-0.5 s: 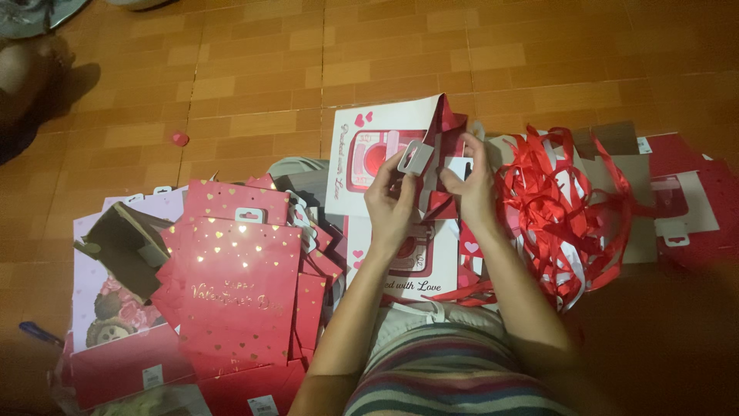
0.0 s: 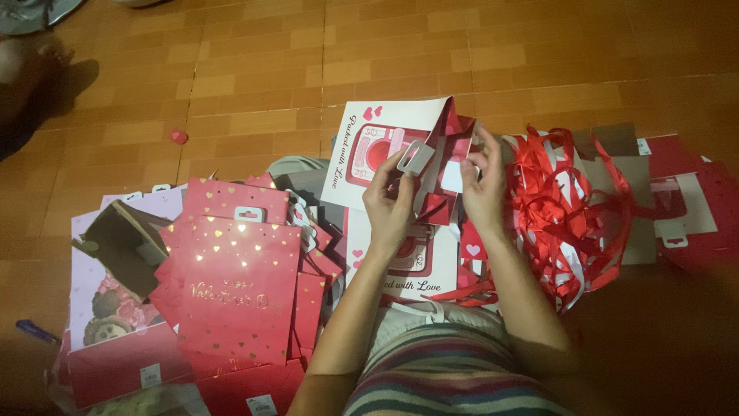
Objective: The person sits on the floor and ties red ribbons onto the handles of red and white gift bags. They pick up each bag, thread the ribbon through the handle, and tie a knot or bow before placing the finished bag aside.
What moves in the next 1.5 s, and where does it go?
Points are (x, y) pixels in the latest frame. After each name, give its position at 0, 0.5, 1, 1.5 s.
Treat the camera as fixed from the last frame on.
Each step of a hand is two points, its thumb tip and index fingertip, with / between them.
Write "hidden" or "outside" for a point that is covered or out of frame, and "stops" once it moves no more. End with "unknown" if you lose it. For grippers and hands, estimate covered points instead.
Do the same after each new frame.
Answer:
white gift bag with pink suitcase print: (390, 156) (390, 157) (402, 145) (327, 157)
left hand: (408, 173)/(405, 151) (411, 175)/(405, 154) (419, 183)/(423, 172) (412, 199)/(409, 190)
right hand: (464, 158)/(484, 129) (447, 175)/(444, 166) (453, 173)/(452, 158) (422, 187)/(405, 174)

